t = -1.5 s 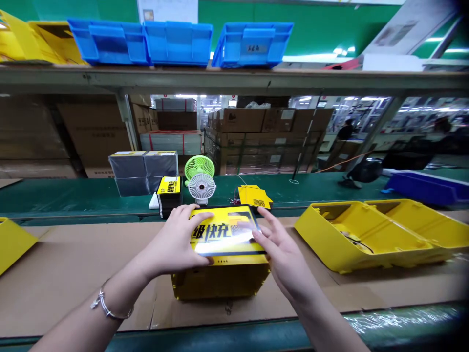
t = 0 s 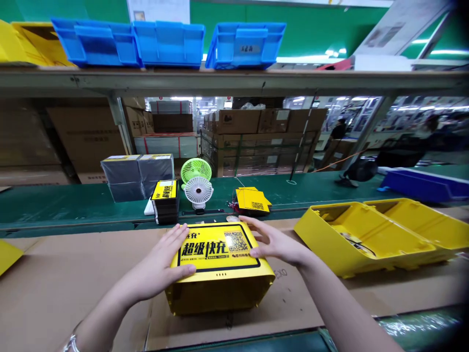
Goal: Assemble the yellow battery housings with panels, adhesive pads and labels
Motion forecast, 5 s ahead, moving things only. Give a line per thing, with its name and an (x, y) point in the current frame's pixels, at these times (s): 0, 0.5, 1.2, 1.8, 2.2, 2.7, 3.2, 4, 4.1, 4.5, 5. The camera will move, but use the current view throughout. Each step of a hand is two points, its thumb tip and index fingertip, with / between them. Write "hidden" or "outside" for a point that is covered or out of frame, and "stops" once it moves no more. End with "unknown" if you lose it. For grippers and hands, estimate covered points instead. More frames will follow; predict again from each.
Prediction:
yellow battery housing: (220, 274) (220, 274) (220, 274) (219, 276) (257, 256) (299, 246) (332, 232) (348, 226) stops
yellow label with black lettering: (216, 247) (211, 251) (210, 250) (216, 235) hidden hidden hidden hidden hidden hidden hidden
yellow QR panel with wire: (249, 197) (249, 197) (249, 197) (249, 197) (249, 197) (249, 197) (249, 197) (249, 197) (249, 197) (257, 200) (221, 213)
yellow battery housing: (361, 239) (361, 239) (361, 239) (361, 239) (361, 239) (374, 235) (400, 223) (397, 211) stops
yellow battery housing: (424, 226) (424, 226) (424, 226) (424, 226) (424, 226) (441, 226) (462, 216) (428, 196) stops
left hand: (192, 265)/(188, 228) (217, 270)/(211, 229) (201, 263)/(199, 229) (182, 293)/(166, 255) (215, 266)/(211, 245) (211, 268)/(216, 264) (213, 270)/(216, 266) (214, 266)/(217, 266) (215, 266)/(217, 266) (214, 269)/(216, 266) (209, 262)/(214, 257)
right hand: (251, 250)/(240, 217) (215, 261)/(211, 228) (227, 262)/(224, 228) (259, 275)/(254, 274) (229, 290)/(223, 261) (268, 271)/(262, 256) (310, 252)/(313, 235) (251, 217)/(247, 203) (252, 213)/(245, 201) (251, 211)/(250, 204) (243, 240)/(232, 227)

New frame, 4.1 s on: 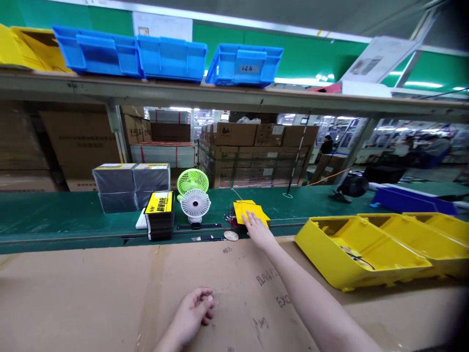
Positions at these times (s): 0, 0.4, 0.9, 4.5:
yellow QR panel with wire: (251, 212) (257, 217) (223, 240) (213, 297)
left hand: (212, 295)/(214, 294) (212, 298)/(213, 293) (207, 291)/(211, 283) unknown
right hand: (251, 229)/(243, 217) (249, 227)/(248, 220) (245, 265)/(233, 251) (235, 312)/(227, 301)

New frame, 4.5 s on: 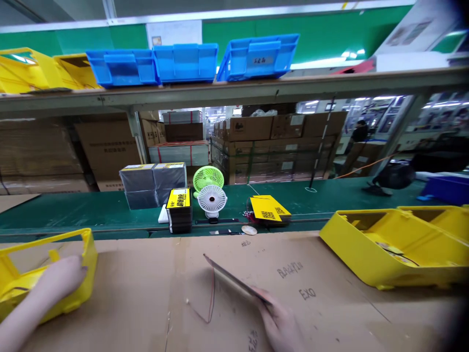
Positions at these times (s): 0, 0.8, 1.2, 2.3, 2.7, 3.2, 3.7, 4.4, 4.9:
yellow battery housing: hidden (212, 302) (249, 312) (249, 312) (249, 312) (249, 312) (249, 312) (257, 322) (232, 291)
yellow QR panel with wire: (236, 280) (282, 259) (230, 248) (216, 256) (223, 257) (216, 262) (239, 262) (232, 263) (231, 262)
right hand: (257, 299)/(249, 289) (293, 283)/(290, 278) (256, 248)/(252, 243) (232, 253)/(214, 238) (234, 247)/(235, 250) (224, 252)/(228, 247) (211, 274)/(205, 274) (256, 249)/(255, 251) (264, 286)/(262, 283)

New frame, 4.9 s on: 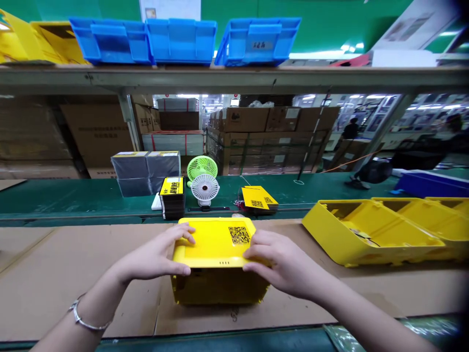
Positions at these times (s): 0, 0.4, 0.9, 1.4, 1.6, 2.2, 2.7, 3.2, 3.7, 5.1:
yellow QR panel with wire: (218, 240) (219, 246) (221, 243) (221, 244) (221, 243) (204, 246) stops
yellow label with black lettering: (172, 186) (172, 186) (175, 184) (172, 179) (169, 162) (199, 318) (230, 322) (219, 311) (213, 303) (216, 309)
white 3M backing sheet: hidden hidden hidden hidden (169, 162) (201, 312) (230, 315) (220, 307) (215, 307) (219, 308)
left hand: (185, 264)/(194, 245) (201, 227)/(197, 222) (185, 200)/(178, 185) (160, 186)/(165, 180) (147, 164)/(145, 157) (217, 271)/(215, 232) (216, 278)/(264, 297) (204, 268)/(242, 276) (199, 263)/(236, 264) (206, 257)/(238, 255)
right hand: (247, 260)/(246, 258) (235, 239)/(234, 219) (240, 219)/(235, 220) (239, 219)/(236, 220) (234, 224)/(234, 221) (222, 256)/(214, 254) (236, 246)/(232, 244) (235, 252)/(231, 236) (238, 257)/(233, 259) (230, 272)/(227, 283)

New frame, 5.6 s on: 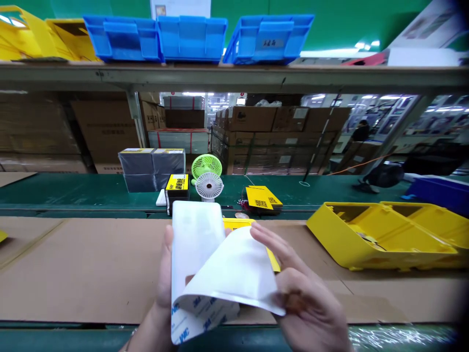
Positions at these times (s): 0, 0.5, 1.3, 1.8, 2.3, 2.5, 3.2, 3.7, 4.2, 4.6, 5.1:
yellow battery housing: (234, 227) (234, 227) (234, 227) (234, 227) (234, 227) (234, 227) (234, 227) (234, 227) (234, 227) (234, 227) (231, 258)
yellow label with black lettering: (199, 259) (186, 244) (217, 266) (229, 233) (228, 237) (227, 238) (224, 240) stops
left hand: (176, 225)/(224, 224) (160, 213)/(194, 203) (190, 228)/(221, 223) (216, 266)/(221, 217) (225, 269)/(221, 224) unknown

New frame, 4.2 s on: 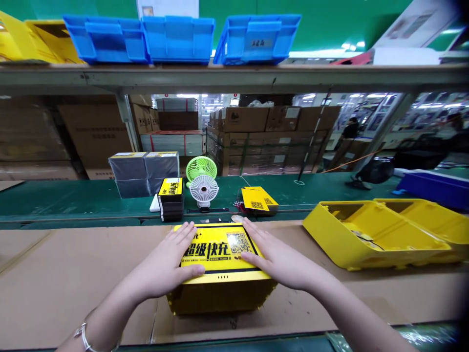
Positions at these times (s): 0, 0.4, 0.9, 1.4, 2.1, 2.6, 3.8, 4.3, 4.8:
yellow battery housing: (371, 236) (371, 236) (371, 236) (371, 236) (371, 236) (422, 224) (413, 225) stops
yellow battery housing: (222, 274) (222, 274) (222, 271) (234, 262) (317, 246) (357, 239) (366, 238) stops
yellow QR panel with wire: (256, 198) (256, 198) (256, 198) (256, 198) (256, 198) (256, 198) (236, 214) (199, 275) (206, 287)
yellow battery housing: (432, 227) (432, 227) (432, 227) (432, 227) (432, 227) outside (450, 213) stops
left hand: (201, 266)/(199, 227) (222, 271)/(216, 227) (166, 266)/(170, 246) (201, 254)/(195, 236) (213, 263)/(215, 261) (216, 266)/(217, 266) (219, 264)/(222, 263) (189, 250)/(220, 261) (202, 259)/(223, 265)
right hand: (243, 253)/(242, 219) (224, 265)/(221, 227) (262, 294)/(253, 256) (257, 272)/(257, 246) (295, 274)/(301, 261) (346, 260)/(361, 255) (231, 234)/(233, 214) (202, 334)/(191, 326) (208, 235)/(205, 236)

